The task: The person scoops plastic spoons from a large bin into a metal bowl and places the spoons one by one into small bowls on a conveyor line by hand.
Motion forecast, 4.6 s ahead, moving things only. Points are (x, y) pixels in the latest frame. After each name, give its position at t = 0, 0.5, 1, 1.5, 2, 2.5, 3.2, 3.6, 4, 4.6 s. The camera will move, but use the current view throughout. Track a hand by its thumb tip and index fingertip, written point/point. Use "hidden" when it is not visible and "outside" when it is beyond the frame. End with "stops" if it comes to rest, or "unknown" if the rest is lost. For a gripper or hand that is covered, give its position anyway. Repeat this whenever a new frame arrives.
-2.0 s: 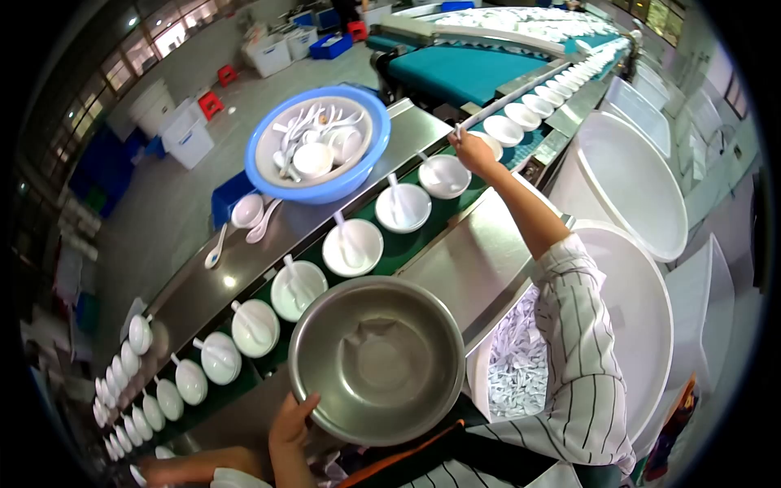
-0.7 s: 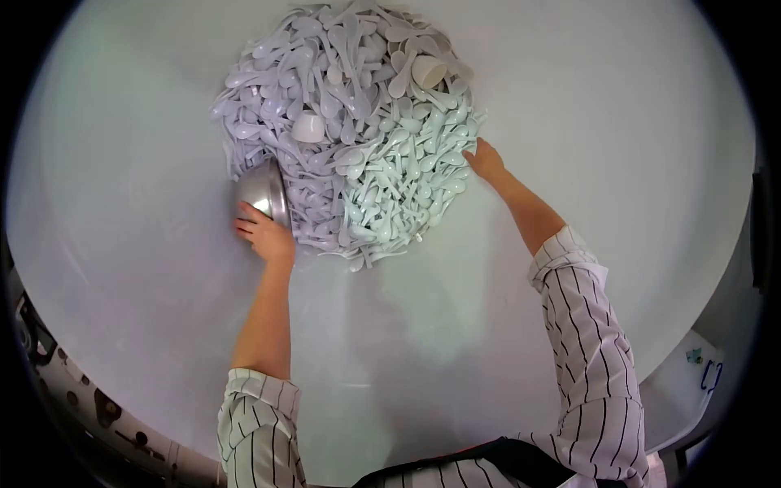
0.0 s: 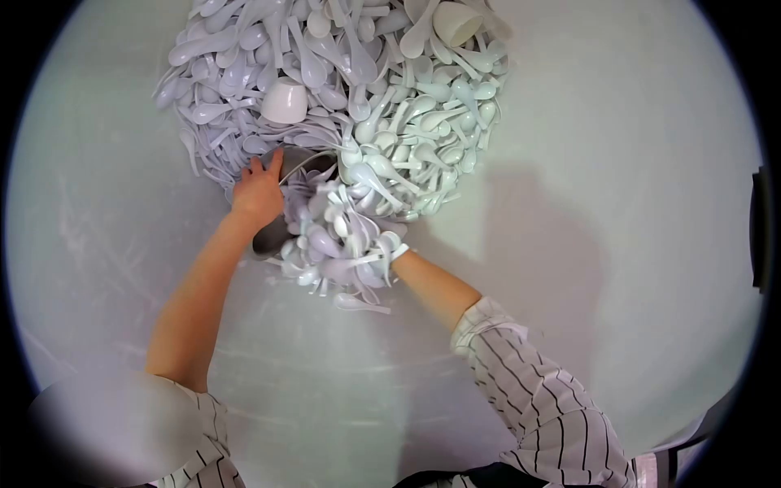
metal bowl: (297, 201) (335, 219) (476, 179) (424, 325) outside (328, 456) (302, 462) stops
left hand: (273, 193)/(276, 150) (308, 207)/(315, 174) (367, 315)/(361, 248) outside outside outside outside outside outside outside
right hand: (340, 217)/(337, 224) (359, 222)/(366, 212) (433, 382)/(443, 376) unknown

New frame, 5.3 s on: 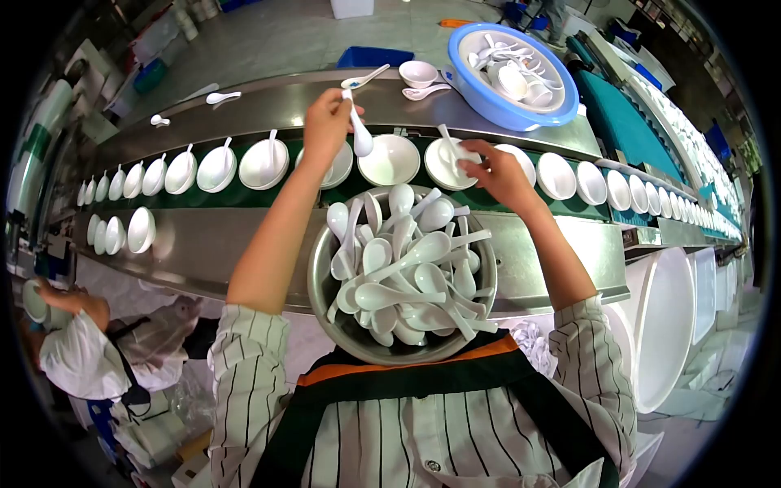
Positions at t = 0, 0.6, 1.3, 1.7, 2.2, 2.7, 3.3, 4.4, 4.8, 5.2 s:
white plastic spoon: (359, 126) (335, 155) hidden hidden hidden hidden hidden hidden hidden hidden
white plastic spoon: (453, 151) (401, 155) (401, 155) hidden hidden hidden hidden hidden hidden hidden
white plastic spoon: hidden (438, 160) (421, 161) (421, 161) (421, 161) hidden hidden hidden hidden hidden
white plastic spoon: hidden hidden (342, 102) (331, 78) stops
white plastic spoon: hidden hidden hidden (457, 171) (420, 145) (405, 158) (405, 158) hidden hidden hidden
white plastic spoon: hidden hidden hidden hidden (379, 232) (322, 176) (284, 165) hidden hidden hidden
white plastic spoon: hidden hidden hidden hidden hidden hidden hidden (459, 173) (498, 167) (459, 167)
white plastic spoon: hidden hidden hidden hidden hidden hidden hidden (418, 262) (423, 150) (390, 162)
left hand: (351, 102)/(355, 98) (370, 217)/(386, 210) (326, 108)/(328, 109) (359, 147)/(361, 146) (384, 243)/(383, 221) (325, 123)/(333, 117) (295, 138)/(285, 140) (400, 252)/(393, 243) (385, 132)/(387, 130) (379, 155)/(364, 150)
right hand: (462, 169)/(463, 155) (468, 130)/(468, 126) (463, 237)/(458, 220) (472, 140)/(469, 141) (432, 168)/(436, 160) (453, 215)/(441, 194) (453, 211)/(450, 193) (460, 161)/(463, 150) (494, 185)/(496, 157) (436, 238)/(421, 228)

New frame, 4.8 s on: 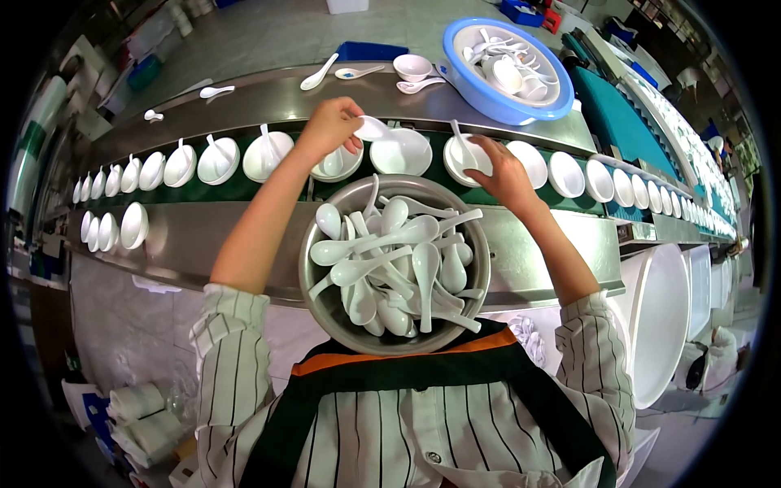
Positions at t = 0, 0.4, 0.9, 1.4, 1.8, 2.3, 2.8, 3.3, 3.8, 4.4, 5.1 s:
white plastic spoon: (464, 149) (403, 142) (403, 142) (403, 142) (403, 142) hidden hidden hidden hidden hidden hidden
white plastic spoon: (370, 128) (337, 141) (337, 141) (337, 141) (337, 141) hidden hidden hidden hidden hidden hidden
white plastic spoon: hidden hidden (452, 137) (431, 150) hidden hidden hidden hidden hidden hidden hidden
white plastic spoon: hidden hidden hidden hidden hidden hidden (485, 223) (487, 143) (456, 132) hidden hidden
left hand: (359, 121)/(362, 119) (356, 145)/(343, 142) (396, 194)/(389, 188) (406, 192)/(401, 186) (395, 165)/(397, 169) (467, 178)/(465, 168) (461, 225)/(458, 218) (471, 254)/(475, 226) (497, 189)/(488, 182) (460, 104)/(453, 112) (449, 174)/(439, 169)
right hand: (472, 172)/(473, 144) (410, 226)/(395, 217) (491, 141)/(487, 127) (499, 114)/(488, 108) (496, 128)/(498, 132) (514, 145)/(525, 145) (510, 231)/(504, 217) (511, 128)/(507, 121) (480, 126)/(475, 122) (465, 142)/(461, 130) (537, 153)/(540, 153)

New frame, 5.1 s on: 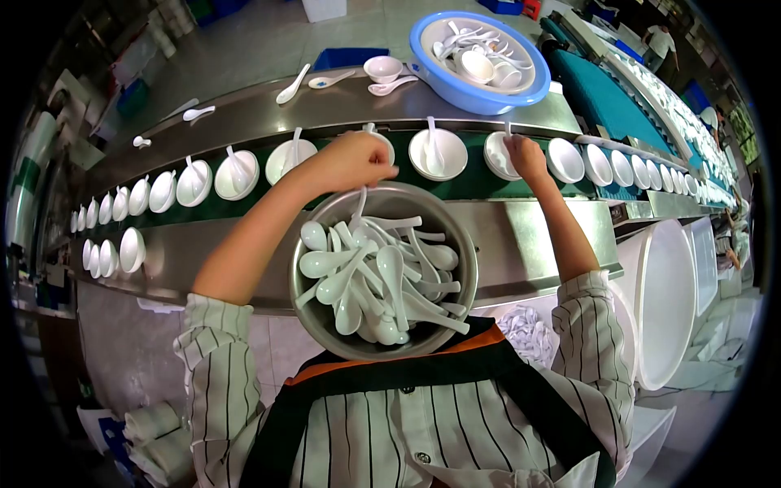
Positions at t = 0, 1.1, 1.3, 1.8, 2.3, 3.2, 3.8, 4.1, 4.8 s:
bunch of white spoons: hidden (402, 188) (405, 147) (413, 148) (366, 143) (248, 128) (346, 165) (338, 132) hidden
left hand: (389, 174)/(381, 170) (382, 199)/(385, 195) (404, 168)/(406, 173) (430, 156)/(422, 159) (370, 154)/(366, 148) (256, 139)/(253, 142) (350, 161)/(346, 167) (345, 130)/(339, 137) (331, 159)/(331, 159)
right hand: (505, 140)/(510, 140) (488, 137)/(482, 129) (483, 143)/(486, 134) (484, 143)/(490, 130) (500, 139)/(500, 136) (460, 30)/(447, 37) (384, 247)/(374, 214) (385, 241)/(377, 219) (389, 118)/(395, 105)

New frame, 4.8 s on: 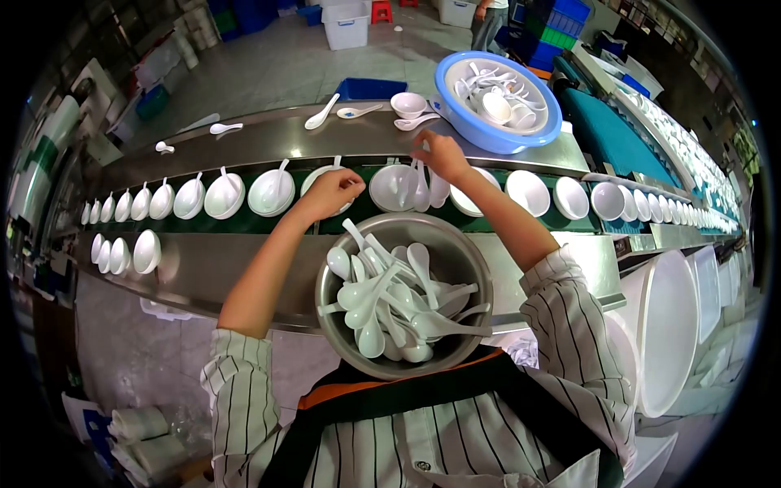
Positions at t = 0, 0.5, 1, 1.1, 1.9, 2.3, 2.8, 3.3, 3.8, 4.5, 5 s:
white plastic spoon: hidden hidden hidden hidden hidden hidden hidden hidden (440, 267) (463, 196) (455, 185)
left hand: (362, 187)/(361, 187) (402, 270)/(419, 245) (410, 282)/(417, 272) (412, 279)/(420, 271) (457, 202)/(454, 196) (457, 182)/(455, 179) (470, 168)/(463, 179) (456, 176)/(445, 172) (444, 273)/(432, 265) (474, 170)/(457, 174) (446, 215)/(441, 197)
right hand: (415, 153)/(421, 141) (452, 144)/(455, 128) (487, 164)/(489, 144) (505, 170)/(511, 151) (495, 183)/(483, 174) (471, 182)/(467, 174) (517, 139)/(517, 138) (519, 167)/(522, 153) (491, 276)/(479, 259) (489, 156)/(502, 162) (493, 185)/(497, 178)

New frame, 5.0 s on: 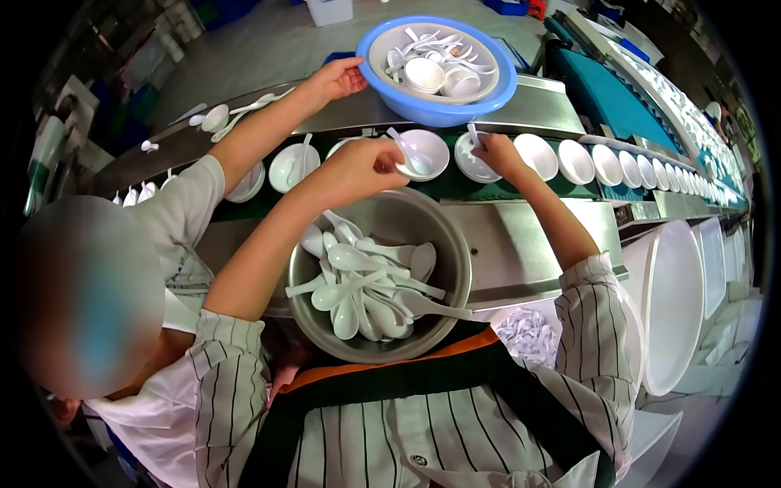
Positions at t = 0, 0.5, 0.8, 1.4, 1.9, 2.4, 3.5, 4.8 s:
blue plastic basin: (436, 71) (436, 71) (436, 71) (436, 71) (436, 71) (436, 71) (404, 46) (432, 50)
white plastic spoon: hidden hidden hidden (399, 211) (426, 219) (485, 137) hidden hidden
left hand: (402, 185)/(399, 166) (353, 289)/(358, 256) (351, 263)/(348, 250) (385, 245)/(382, 229) (421, 247)/(419, 235) (417, 248)/(419, 239) (321, 94)/(323, 94) (356, 83)/(358, 83)
right hand: (471, 149)/(475, 142) (406, 296)/(389, 260) (414, 234)/(409, 221) (484, 148)/(492, 142) (480, 140)/(484, 131) (511, 136)/(509, 133) (431, 88)/(419, 96) (444, 164)/(434, 155)

